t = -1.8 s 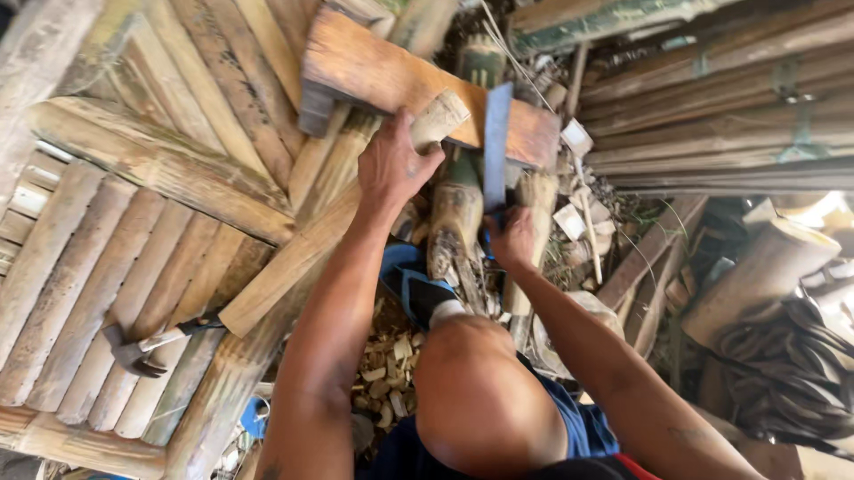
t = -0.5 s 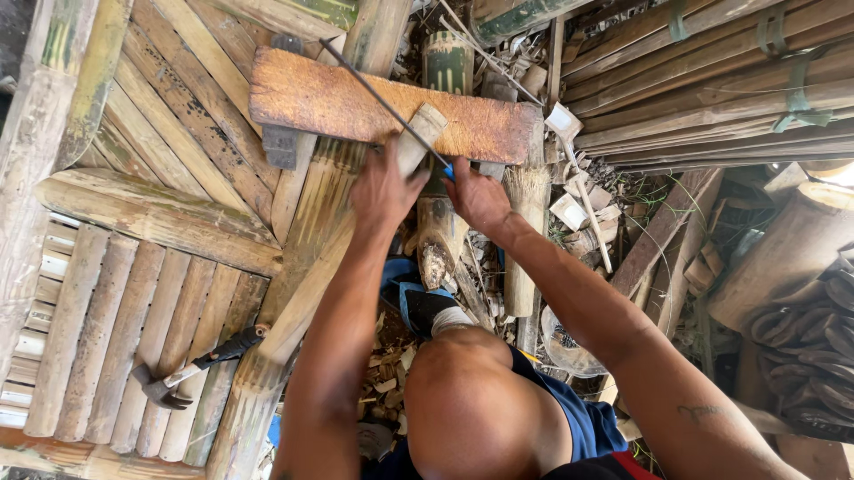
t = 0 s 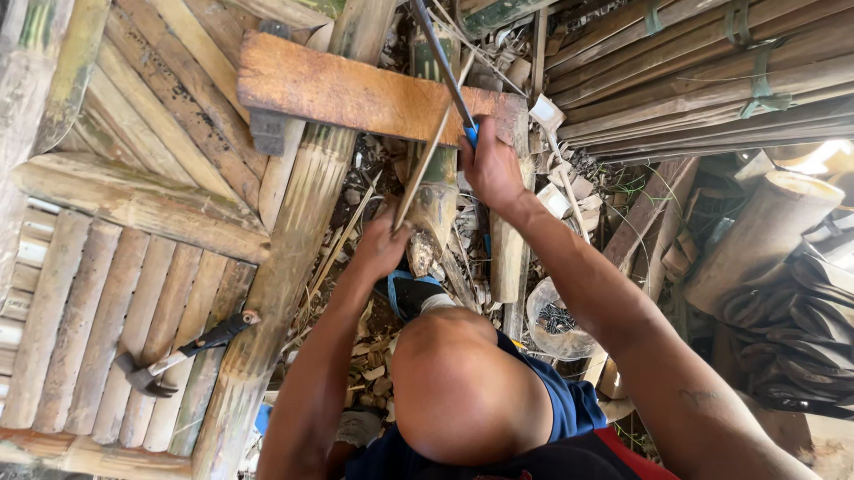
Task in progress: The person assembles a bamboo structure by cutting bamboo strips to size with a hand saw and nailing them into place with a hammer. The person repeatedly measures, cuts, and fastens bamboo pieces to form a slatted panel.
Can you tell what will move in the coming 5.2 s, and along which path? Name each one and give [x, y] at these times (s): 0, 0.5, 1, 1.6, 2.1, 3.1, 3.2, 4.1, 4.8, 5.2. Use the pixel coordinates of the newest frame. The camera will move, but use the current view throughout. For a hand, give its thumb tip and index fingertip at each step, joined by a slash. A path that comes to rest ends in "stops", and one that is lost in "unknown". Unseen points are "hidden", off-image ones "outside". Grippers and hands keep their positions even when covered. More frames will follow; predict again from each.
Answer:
blue-handled machete: [443, 67] [444, 54] [485, 36] [446, 99] [441, 155] stops
claw hammer: [173, 359] [173, 359] [173, 359] [173, 359] [173, 359] [173, 359] [173, 359] [73, 440] [124, 387] [132, 242]
wide pale bamboo slat: [427, 153] [434, 170] [437, 139] [420, 192] [73, 271] outside outside outside stops
left hand: [405, 233]/[406, 220] [415, 232]/[410, 235] [410, 232]/[402, 220] [411, 244]/[389, 225] [97, 291]/[38, 256] outside outside outside outside outside
right hand: [463, 141]/[471, 129] [486, 140]/[501, 125] [493, 117]/[509, 95] [471, 170]/[487, 153] [337, 163]/[342, 149] outside outside [93, 419]/[79, 407] [155, 375]/[131, 359] [143, 267]/[142, 256]

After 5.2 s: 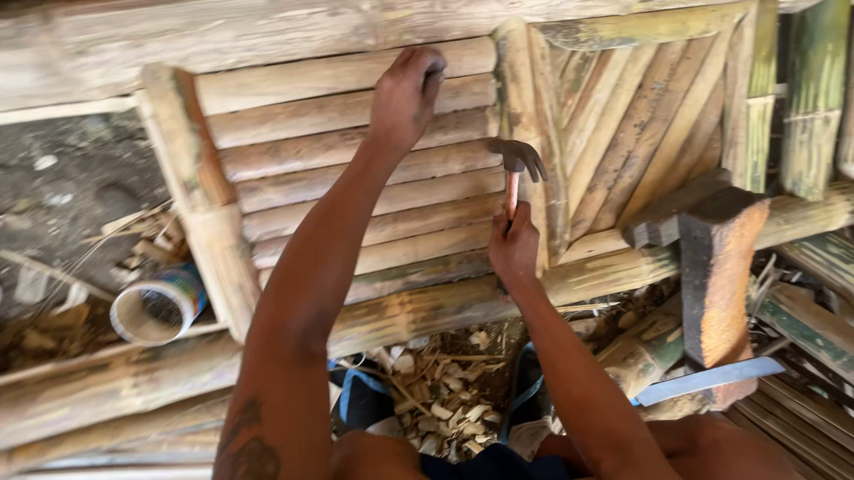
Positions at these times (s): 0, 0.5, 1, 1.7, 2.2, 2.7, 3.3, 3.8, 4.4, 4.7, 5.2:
claw hammer: [512, 193] [543, 108] [534, 61] [523, 68] [528, 62] [540, 85] [444, 108] [257, 159] [245, 148] stops
left hand: [440, 72]/[439, 63] [489, 51]/[483, 39] [488, 41]/[481, 32] [469, 42]/[481, 12] [461, 46]/[474, 15] [330, 80]/[333, 54] [251, 151]/[205, 104] [208, 186]/[193, 163] [160, 333]/[155, 332] [151, 329]/[146, 331] [112, 162]/[122, 156]
right hand: [501, 212]/[510, 208] [543, 132]/[554, 89] [533, 91]/[535, 27] [534, 107]/[530, 49] [544, 110]/[537, 55] [530, 112]/[551, 59] [446, 152]/[454, 93] [284, 188]/[244, 146] [286, 180]/[239, 143] [286, 180]/[243, 141] [279, 183]/[241, 133]

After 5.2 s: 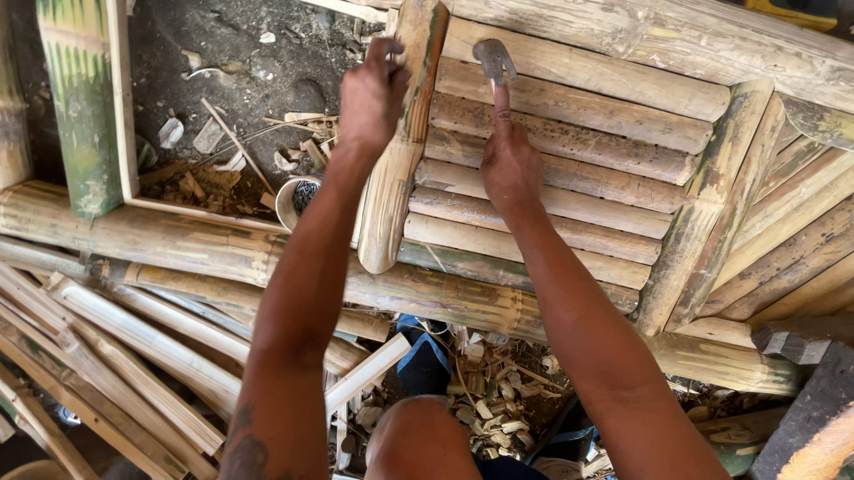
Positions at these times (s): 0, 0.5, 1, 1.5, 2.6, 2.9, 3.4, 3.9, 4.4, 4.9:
claw hammer: [500, 97] [502, 85] [494, 63] [492, 60] [514, 58] [528, 66] [529, 157] [510, 220] stops
thin whitish bamboo strip: [360, 376] [360, 376] [360, 376] [360, 376] [360, 376] [360, 376] [360, 376] [360, 376] [272, 424] [128, 391]
left hand: [387, 61]/[397, 59] [460, 36]/[449, 36] [458, 36]/[453, 31] [458, 36]/[450, 29] [476, 51]/outside [476, 53]/outside [445, 136]/[397, 78] [324, 378]/[324, 365] [280, 464]/[284, 439] [222, 405]/[230, 375]
right hand: [494, 140]/[507, 84] [497, 123]/[527, 68] [486, 110]/[506, 52] [487, 104]/[512, 39] [493, 88]/[531, 41] [503, 100]/[540, 59] [533, 185]/[534, 145] [409, 338]/[395, 315] [401, 402]/[385, 378] [436, 381]/[427, 358]

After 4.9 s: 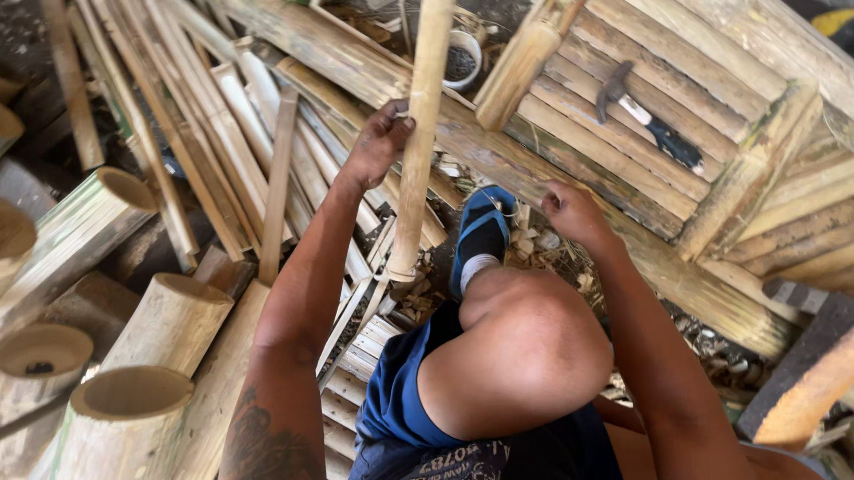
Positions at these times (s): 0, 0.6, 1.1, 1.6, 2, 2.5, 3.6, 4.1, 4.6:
blue-handled machete: hidden [791, 445] [791, 445] [791, 445] [730, 467] outside outside outside outside
claw hammer: [638, 112] [648, 109] [551, 99] stops
long tan bamboo strip: [420, 133] [668, 82] [763, 156] [768, 179] [803, 331] [836, 374] [829, 363] stops
left hand: [413, 120]/[419, 108] [687, 61]/[690, 31] [778, 145]/[786, 112] [805, 166]/[800, 150] [808, 369]/[824, 372] [818, 458]/[808, 456] [778, 424]/[792, 424] [779, 433]/[786, 426] [785, 438]/[782, 426]
right hand: [542, 203]/[540, 184] [686, 150]/[707, 128] [790, 265]/[797, 255] [801, 342]/[813, 337] [654, 438]/[673, 462] outside outside outside outside

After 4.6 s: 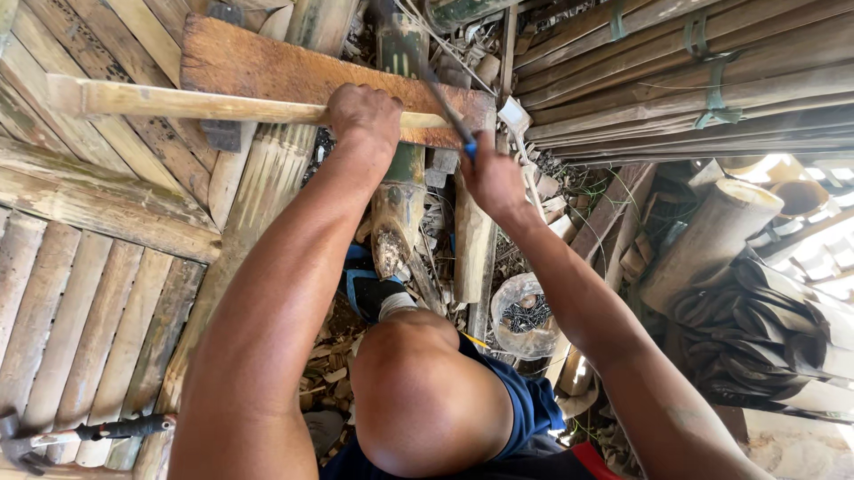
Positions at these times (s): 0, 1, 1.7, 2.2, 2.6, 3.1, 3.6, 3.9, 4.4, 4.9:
blue-handled machete: [434, 83] [427, 79] [442, 112] [438, 78] [456, 98] [463, 110] [489, 124] [392, 82] [384, 95] [383, 80]
long tan bamboo strip: [254, 108] [257, 124] [247, 124] [265, 136] [311, 217] [367, 208] [256, 229] [234, 206] [199, 152] [215, 183]
left hand: [377, 137]/[365, 132] [367, 139]/[360, 133] [360, 140]/[353, 135] [368, 136]/[364, 133] [378, 179]/[370, 156] [401, 189]/[393, 179] [308, 220]/[286, 199] [310, 172]/[314, 149] [308, 140]/[315, 113] [316, 158]/[309, 138]
right hand: [470, 157]/[478, 149] [474, 159]/[486, 150] [469, 166]/[477, 159] [472, 160]/[484, 157] [458, 170]/[459, 171] [458, 166]/[468, 172] [466, 178]/[481, 178] [433, 173]/[443, 153] [416, 155]/[426, 143] [417, 162]/[433, 153]

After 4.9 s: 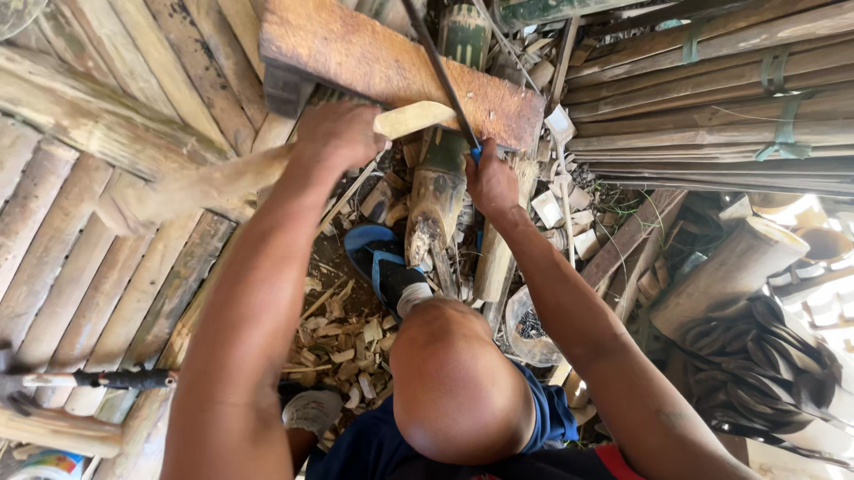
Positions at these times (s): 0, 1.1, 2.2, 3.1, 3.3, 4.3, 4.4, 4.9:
blue-handled machete: [442, 73] [410, 62] [159, 100] [177, 102] [180, 104] [343, 44] [334, 48] [381, 14]
long tan bamboo strip: [274, 163] [269, 199] [102, 201] [93, 202] [96, 201] [271, 174] [260, 171] [332, 115]
left hand: [373, 144]/[366, 126] [250, 152]/[219, 125] [91, 199]/[20, 190] [196, 271]/[189, 231] [199, 271]/[192, 229] [361, 97]/[325, 55] [358, 96]/[319, 52] [308, 191]/[297, 148]
right hand: [465, 157]/[482, 150] [414, 155]/[435, 136] [246, 179]/[228, 144] [251, 175]/[234, 140] [251, 176]/[235, 141] [386, 123]/[392, 88] [386, 125]/[391, 95] [410, 101]/[416, 88]

